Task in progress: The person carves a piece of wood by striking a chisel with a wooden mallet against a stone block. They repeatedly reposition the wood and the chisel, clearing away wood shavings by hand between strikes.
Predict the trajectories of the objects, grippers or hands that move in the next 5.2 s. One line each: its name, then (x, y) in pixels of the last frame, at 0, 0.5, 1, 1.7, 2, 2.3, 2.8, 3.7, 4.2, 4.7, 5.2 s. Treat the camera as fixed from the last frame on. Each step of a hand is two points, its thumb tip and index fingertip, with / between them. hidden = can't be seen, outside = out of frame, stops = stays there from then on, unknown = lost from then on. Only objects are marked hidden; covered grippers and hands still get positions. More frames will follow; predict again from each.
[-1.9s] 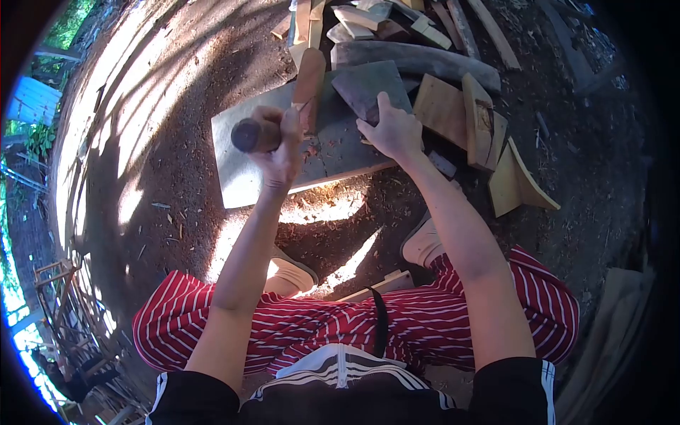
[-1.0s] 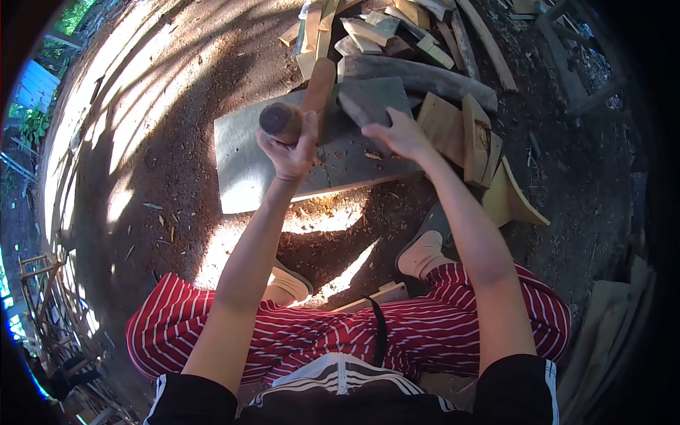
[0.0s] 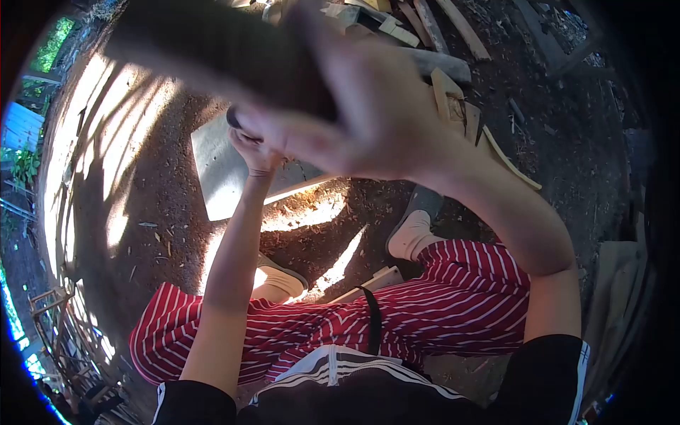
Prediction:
wooden-handled chisel: (244, 124) (245, 101) (217, 106) (246, 131) (231, 119) (214, 87) (235, 110) (241, 105) (243, 104) (231, 105) (247, 110)
dark wooden block mallet: (250, 62) (274, 62) (335, 104) (336, 100) (338, 101) (335, 102) (336, 103) (238, 69) (185, 9) (239, 68) (224, 24)
left hand: (279, 122)/(242, 109) (272, 97)/(249, 95) (238, 88)/(233, 94) (266, 103)/(259, 112) (253, 95)/(243, 109) (228, 51)/(227, 67) (253, 80)/(247, 92) (272, 87)/(241, 82) (276, 91)/(251, 89) (256, 82)/(241, 78) (266, 101)/(255, 109)
right hand: (265, 139)/(274, 64) (277, 106)/(295, 64) (332, 120)/(357, 100) (331, 119)/(358, 96) (334, 120)/(360, 98) (334, 119)/(361, 97) (335, 120)/(362, 98) (246, 101)/(263, 43) (188, 82)/(232, 6) (260, 108)/(275, 48) (219, 100)/(257, 21)

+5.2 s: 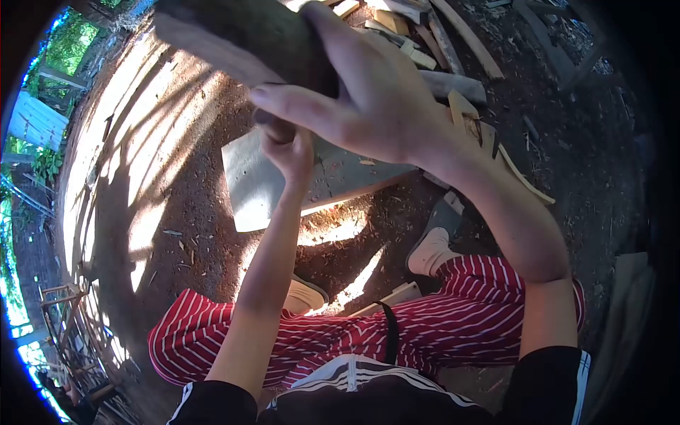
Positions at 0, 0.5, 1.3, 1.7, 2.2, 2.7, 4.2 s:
wooden-handled chisel: (279, 129) (284, 121) (289, 132) (311, 138) (294, 136) (238, 133) hidden
dark wooden block mallet: (271, 51) (358, 125) (360, 125) (360, 125) (364, 123) (363, 125) (225, 107)
reddish wood workpiece: hidden (303, 124) (300, 119) (310, 101) (295, 112) (275, 134) (275, 134)
left hand: (297, 121)/(287, 128) (300, 111)/(284, 109) (306, 129)/(283, 117) (334, 128)/(315, 103) (306, 139)/(289, 113) (253, 103)/(252, 113) (256, 138)/(253, 152)
right hand: (269, 116)/(296, 50) (360, 146)/(381, 122) (360, 142)/(380, 124) (359, 145)/(381, 128) (361, 144)/(383, 128) (361, 142)/(383, 124) (245, 159)/(258, 90)

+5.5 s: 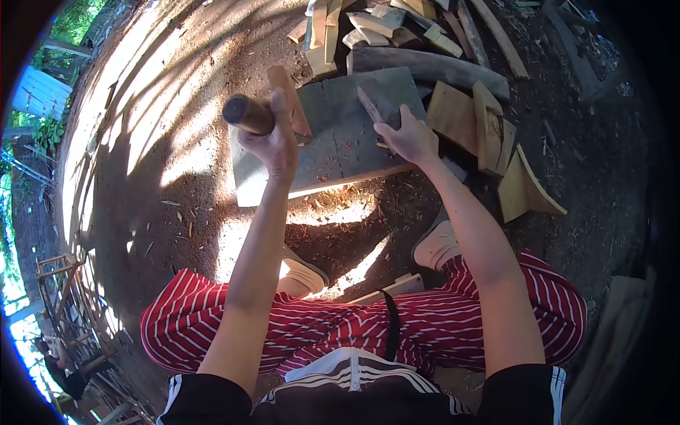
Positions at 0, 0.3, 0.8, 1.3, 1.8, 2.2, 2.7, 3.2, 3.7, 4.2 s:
wooden-handled chisel: (260, 119) (270, 129) (255, 128) (240, 128) (248, 110) (246, 113) (252, 104) (265, 104) (258, 115) (236, 110)
dark wooden block mallet: (380, 110) (381, 109) (263, 117) (333, 76) (372, 111) (371, 113) (371, 111) (316, 31) (211, 50) (358, 99)
left hand: (277, 93)/(273, 106) (289, 104)/(281, 114) (273, 102)/(267, 109) (245, 98)/(246, 111) (257, 77)/(257, 96) (260, 82)/(261, 96) (266, 76)/(265, 92) (284, 77)/(278, 93) (276, 97)/(268, 101) (247, 82)/(248, 97)
right hand: (379, 127)/(403, 112) (378, 128)/(402, 107) (287, 154)/(298, 95) (327, 106)/(346, 85) (372, 132)/(395, 114) (371, 133)/(395, 116) (370, 132)/(394, 117) (294, 70)/(319, 31) (220, 111)/(251, 50) (351, 114)/(371, 108)

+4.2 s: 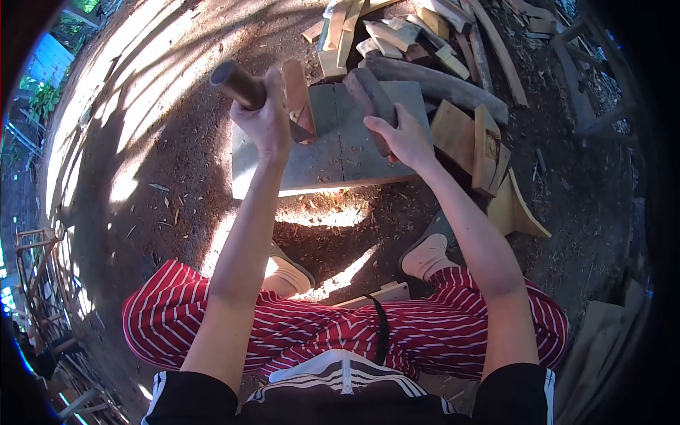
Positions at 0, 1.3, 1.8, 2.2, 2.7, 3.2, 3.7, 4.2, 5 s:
wooden-handled chisel: (255, 98) (263, 101) (271, 99) hidden hidden hidden (290, 92) stops
dark wooden block mallet: (373, 106) (356, 87) (343, 53) (263, 72) (236, 30) (294, 63) (287, 2) (314, 57) outside
left hand: (271, 71)/(269, 86) (284, 79)/(282, 94) (292, 79)/(283, 88) (303, 76)/(290, 88) (314, 91)/(296, 84) (307, 81)/(292, 90) (321, 86)/(306, 97) (333, 86)/(312, 82) (323, 89)/(306, 100)
right hand: (366, 120)/(382, 117) (353, 104)/(367, 98) (336, 79)/(348, 72) (293, 109)/(306, 59) (260, 85)/(287, 29) (311, 103)/(330, 58) (297, 65)/(325, 21) (317, 89)/(348, 48) (328, 71)/(346, 47)

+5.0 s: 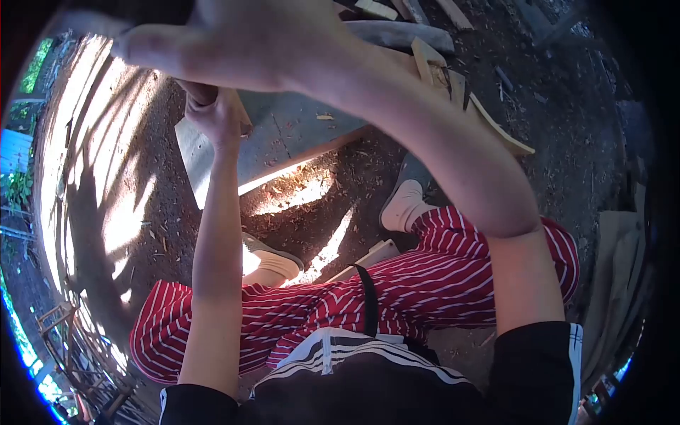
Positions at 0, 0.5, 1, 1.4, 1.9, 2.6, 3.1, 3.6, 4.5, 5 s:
wooden-handled chisel: (204, 95) (203, 98) (201, 102) (188, 114) (172, 130) (206, 122) (177, 110) (185, 110) (186, 104) (195, 99)
dark wooden block mallet: (138, 15) (191, 68) (125, 25) (118, 50) (288, 82) (305, 90) (305, 91) (305, 92) (304, 92) (277, 51)
left hand: (230, 82)/(219, 98) (226, 73)/(215, 94) (226, 79)/(215, 90) (218, 90)/(204, 98) (179, 102)/(177, 113) (218, 96)/(217, 108) (183, 79)/(188, 93) (194, 83)/(198, 97) (194, 79)/(198, 93) (203, 73)/(199, 82)
right hand: (166, 80)/(196, 44) (202, 96)/(229, 40) (134, 95)/(181, 29) (150, 101)/(168, 43) (287, 109)/(314, 81) (307, 110)/(331, 90) (307, 109)/(330, 91) (307, 110)/(330, 90) (307, 110)/(330, 90) (266, 75)/(295, 64)

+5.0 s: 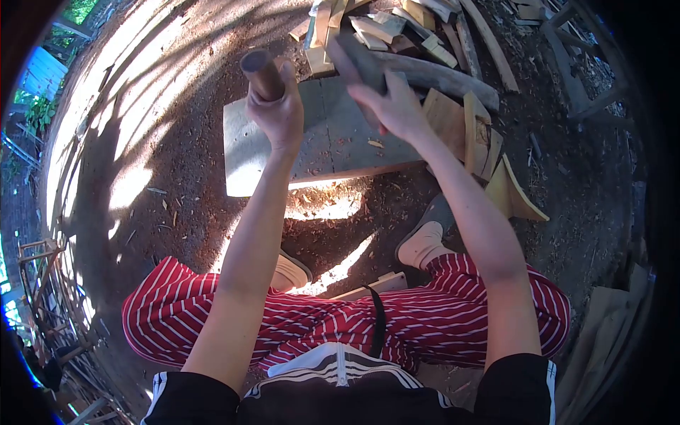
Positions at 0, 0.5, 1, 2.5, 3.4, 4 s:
wooden-handled chisel: (271, 87) hidden hidden (284, 104) (264, 80) (285, 88)
dark wooden block mallet: (361, 70) (199, 14) (257, 67) (377, 108) (377, 107) (343, 23)
left hand: (289, 65)/(279, 72) (291, 77)/(277, 83) (281, 82)/(269, 83) (303, 103)/(283, 83) (287, 58)/(283, 81) (309, 76)/(301, 82)
right hand: (349, 90)/(369, 87) (216, 64)/(253, 9) (274, 103)/(296, 47) (379, 128)/(400, 111) (380, 126)/(400, 110) (330, 45)/(353, 36)

